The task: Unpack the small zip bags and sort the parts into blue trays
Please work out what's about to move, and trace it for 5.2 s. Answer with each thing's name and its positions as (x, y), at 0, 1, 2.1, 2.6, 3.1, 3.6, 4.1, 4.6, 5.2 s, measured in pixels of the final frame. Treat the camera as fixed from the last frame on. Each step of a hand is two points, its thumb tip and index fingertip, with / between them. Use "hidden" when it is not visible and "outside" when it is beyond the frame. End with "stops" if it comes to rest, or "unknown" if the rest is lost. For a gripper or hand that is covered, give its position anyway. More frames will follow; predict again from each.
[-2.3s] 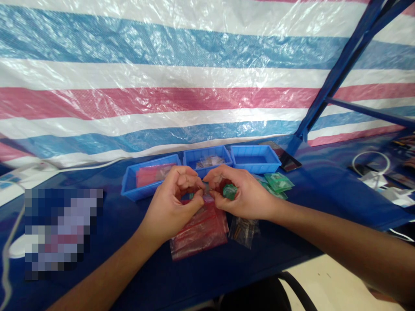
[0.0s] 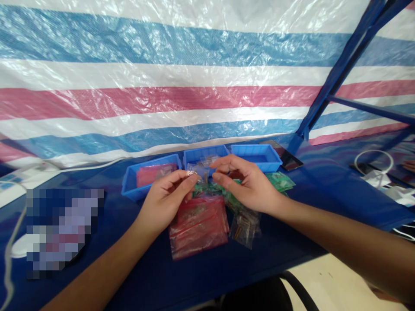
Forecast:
small clear zip bag: hidden hidden (207, 184) (203, 181) (202, 182) (200, 183) stops
left hand: (199, 176)/(196, 190) (195, 175)/(188, 159) (203, 183)/(196, 169) (205, 185)/(197, 170) (203, 187)/(191, 175) (202, 187)/(191, 174) (202, 187)/(194, 179) stops
right hand: (216, 178)/(209, 171) (216, 179)/(215, 184) (215, 183)/(204, 179) (213, 181)/(201, 174) (212, 188)/(201, 183) (212, 189)/(199, 183) (212, 188)/(199, 184) (211, 192)/(197, 186) (210, 193)/(198, 187)

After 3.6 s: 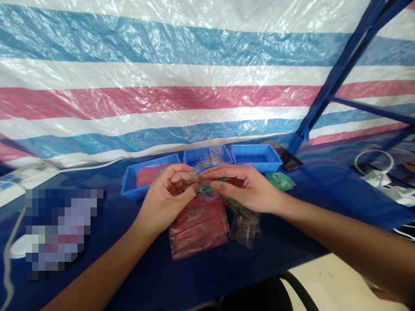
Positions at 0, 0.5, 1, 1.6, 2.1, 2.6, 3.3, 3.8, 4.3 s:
small clear zip bag: (200, 183) (198, 182) (197, 182) (198, 182) (202, 184) (206, 186) (210, 189) stops
left hand: (203, 187)/(192, 173) (203, 187)/(194, 179) (199, 185)/(197, 183) (202, 187)/(196, 180) (205, 185)/(197, 183) (203, 186)/(198, 169) (211, 189)/(206, 192) (210, 192)/(205, 197) (212, 194)/(205, 201)
right hand: (212, 188)/(200, 182) (212, 188)/(199, 183) (211, 192)/(198, 185) (211, 193)/(199, 187) (212, 192)/(200, 181) (220, 187)/(196, 184) (216, 192)/(214, 192) (218, 195)/(219, 192) (218, 196)/(225, 191)

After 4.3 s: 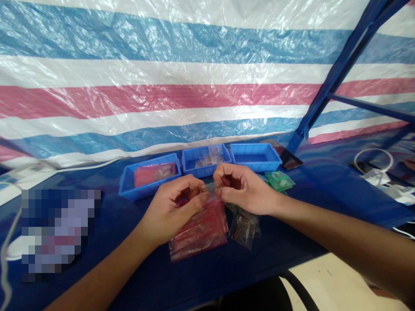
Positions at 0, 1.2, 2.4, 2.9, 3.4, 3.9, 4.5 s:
left hand: (210, 194)/(203, 201) (206, 198)/(206, 189) (208, 195)/(201, 175) (204, 194)/(196, 176) (208, 195)/(200, 177) (203, 199)/(202, 181) (201, 193)/(201, 170)
right hand: (217, 196)/(223, 191) (214, 178)/(209, 170) (208, 189)/(208, 176) (206, 193)/(204, 181) (212, 190)/(205, 182) (214, 197)/(208, 186) (215, 193)/(210, 180)

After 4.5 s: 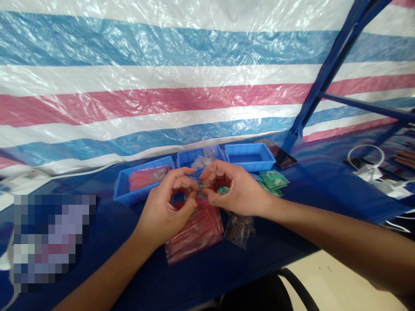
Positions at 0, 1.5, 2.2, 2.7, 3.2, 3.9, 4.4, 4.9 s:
small clear zip bag: (202, 190) (196, 187) (197, 190) (202, 161) (201, 163) hidden hidden hidden
left hand: (195, 196)/(195, 173) (194, 185)/(194, 178) (191, 182)/(193, 181) (186, 177)/(191, 181) (200, 195)/(207, 192) (198, 193)/(204, 195) (196, 193)/(200, 195) (198, 194)/(196, 175)
right hand: (209, 196)/(203, 183) (206, 188)/(196, 187) (211, 190)/(191, 192) (210, 163)/(209, 160) (213, 174)/(215, 177) (208, 195)/(209, 197) (209, 200)/(210, 200) (213, 176)/(204, 184)

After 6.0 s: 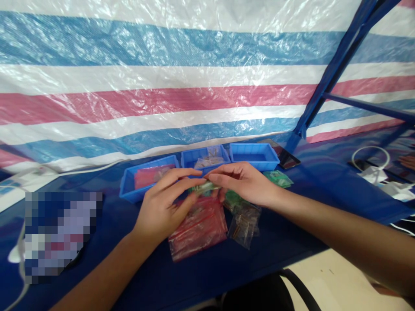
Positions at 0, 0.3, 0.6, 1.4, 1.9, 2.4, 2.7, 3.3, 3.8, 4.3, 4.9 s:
small green zip bag: (205, 186) (206, 180) (208, 178) (206, 182) (203, 180) (216, 160) (239, 145) (241, 159) (241, 159) hidden hidden
small green zip bag: (278, 179) (278, 179) (278, 179) (278, 179) (278, 179) (278, 179) (278, 179) (278, 179) (273, 179) (261, 161) (214, 199)
left hand: (195, 190)/(205, 183) (202, 191)/(201, 178) (209, 201)/(202, 167) (207, 198)/(199, 165) (198, 188)/(199, 183) (204, 193)/(204, 176) (206, 199)/(210, 191) (205, 200)/(208, 193) (204, 199)/(207, 192) (202, 196)/(206, 187) (203, 183)/(207, 179)
right hand: (209, 178)/(207, 186) (207, 192)/(211, 191) (208, 183)/(219, 188) (207, 186)/(217, 190) (214, 167)/(213, 181) (218, 168)/(223, 169) (240, 149)/(236, 145) (251, 150)/(248, 149) (280, 193)/(266, 184) (264, 166)/(251, 157) (215, 185)/(211, 190)

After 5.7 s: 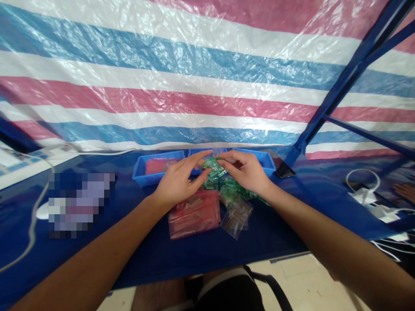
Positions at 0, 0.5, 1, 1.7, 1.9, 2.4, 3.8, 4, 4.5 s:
small green zip bag: (213, 168) (212, 163) (210, 166) (209, 164) (211, 161) (209, 162) hidden (242, 162) (242, 162)
left hand: (209, 172)/(210, 153) (213, 179)/(215, 162) (210, 172)/(210, 154) (208, 168)/(209, 159) (213, 173)/(213, 152) (207, 168)/(211, 161) (207, 177)/(207, 177) (206, 177)/(207, 175) (204, 174)/(208, 169)
right hand: (220, 164)/(216, 161) (215, 169)/(217, 154) (216, 168)/(216, 162) (216, 174)/(214, 166) (217, 166)/(222, 168) (220, 162)/(219, 154) (227, 177)/(222, 170) (211, 209)/(206, 195) (215, 197)/(210, 195)

